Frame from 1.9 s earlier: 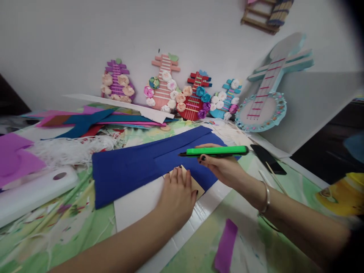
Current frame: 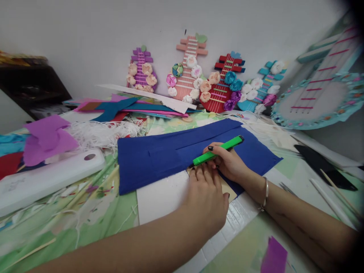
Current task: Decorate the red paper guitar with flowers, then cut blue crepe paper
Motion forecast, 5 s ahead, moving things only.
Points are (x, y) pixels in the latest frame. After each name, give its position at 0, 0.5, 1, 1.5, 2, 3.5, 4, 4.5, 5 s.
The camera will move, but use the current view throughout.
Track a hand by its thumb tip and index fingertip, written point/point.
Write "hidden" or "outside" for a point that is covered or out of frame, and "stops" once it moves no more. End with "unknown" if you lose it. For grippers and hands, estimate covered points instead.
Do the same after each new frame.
green utility knife: (217, 151) (217, 151) (218, 151) (218, 151) (220, 150) (223, 149) (226, 147) stops
right hand: (209, 148)/(210, 152) (209, 148)/(211, 154) (210, 148)/(212, 153) (210, 148)/(214, 153) (212, 146)/(215, 153) (216, 146)/(218, 151) (217, 144)/(219, 150) (218, 144)/(222, 149) (220, 144)/(223, 149)

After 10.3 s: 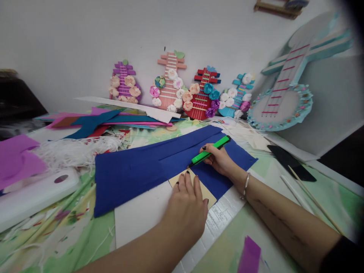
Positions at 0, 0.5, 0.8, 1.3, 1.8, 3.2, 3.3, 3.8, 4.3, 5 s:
green utility knife: (210, 150) (211, 149) (211, 150) (214, 146) (216, 141) (237, 189) (239, 193) (235, 199) stops
beige card template: (191, 194) (191, 194) (191, 194) (192, 195) (177, 232) (153, 254) stops
blue crepe paper sheet: (169, 162) (169, 162) (169, 162) (169, 162) (169, 162) (178, 164) stops
left hand: (204, 199)/(196, 177) (204, 200)/(196, 178) (204, 200)/(196, 178) (205, 202)/(197, 179) (201, 252)/(177, 210) (205, 198)/(209, 197) (207, 199)/(209, 197) (211, 199)/(209, 200) (204, 197)/(210, 197) (201, 196)/(208, 199)
right hand: (203, 147)/(206, 153) (205, 147)/(206, 151) (204, 148)/(207, 152) (210, 142)/(212, 145) (213, 136)/(209, 138) (226, 196)/(226, 194) (229, 198)/(230, 198) (225, 202)/(225, 203) (228, 200)/(219, 202) (227, 202)/(221, 203)

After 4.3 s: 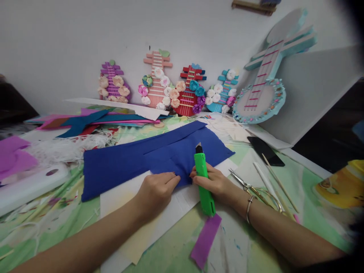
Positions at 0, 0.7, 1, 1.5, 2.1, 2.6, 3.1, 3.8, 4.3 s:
green utility knife: (204, 181) (204, 182) (203, 183) (203, 183) (202, 182) (203, 182) (201, 178) (205, 176) (209, 172)
left hand: (173, 180)/(181, 180) (171, 179)/(180, 182) (175, 180)/(180, 183) (180, 182)/(182, 184) (179, 179)/(182, 181) (180, 179)/(183, 181) (180, 177)/(182, 176) (162, 175)/(175, 170) (160, 176)/(175, 167)
right hand: (197, 182)/(190, 184) (197, 184)/(192, 185) (196, 184)/(190, 186) (197, 184)/(189, 186) (193, 187)/(190, 185) (196, 182)/(188, 185) (196, 180)/(190, 182) (199, 176)/(193, 178) (202, 170)/(196, 171)

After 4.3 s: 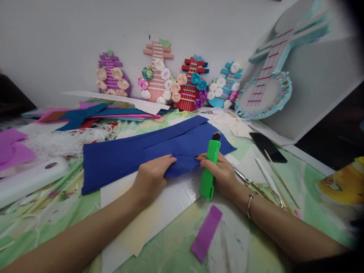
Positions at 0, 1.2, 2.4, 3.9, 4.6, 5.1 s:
green utility knife: (211, 167) (213, 165) (221, 153) (210, 115) (215, 88) (207, 55)
blue crepe paper sheet: (161, 149) (163, 149) (159, 149) (165, 151) (163, 143) (160, 138)
left hand: (160, 171)/(176, 162) (154, 165)/(169, 156) (146, 165)/(160, 160) (149, 170)/(163, 162) (151, 168)/(160, 155) (152, 167)/(160, 152)
right hand: (204, 165)/(198, 166) (207, 163)/(199, 164) (217, 156)/(210, 151) (205, 114)/(205, 114) (204, 91)/(209, 91) (199, 64)/(200, 59)

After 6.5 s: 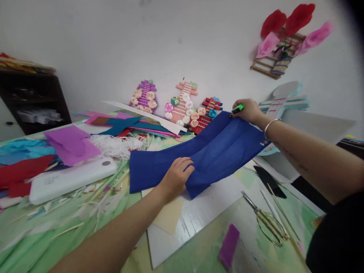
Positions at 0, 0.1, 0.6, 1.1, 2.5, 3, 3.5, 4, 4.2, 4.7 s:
green utility knife: (237, 110) (234, 122) (231, 152) (230, 152) (213, 188) (217, 182) (212, 183) (212, 183) (213, 182) (211, 178)
blue crepe paper sheet: (193, 157) (193, 159) (187, 169) (182, 173) stops
left hand: (182, 177)/(195, 172) (182, 178)/(194, 173) (181, 177)/(190, 180) (187, 197)/(204, 196) (195, 224)/(208, 210) (198, 224)/(204, 198) (195, 223)/(203, 200) (191, 223)/(202, 199) (193, 222)/(203, 194) (192, 216)/(200, 194)
right hand: (230, 115)/(233, 111) (228, 120)/(230, 120) (224, 149)/(225, 149) (227, 155)/(226, 152) (205, 197)/(207, 185) (208, 190)/(210, 179) (208, 193)/(207, 179) (208, 193)/(207, 180) (207, 192)/(208, 180) (205, 187)/(205, 175)

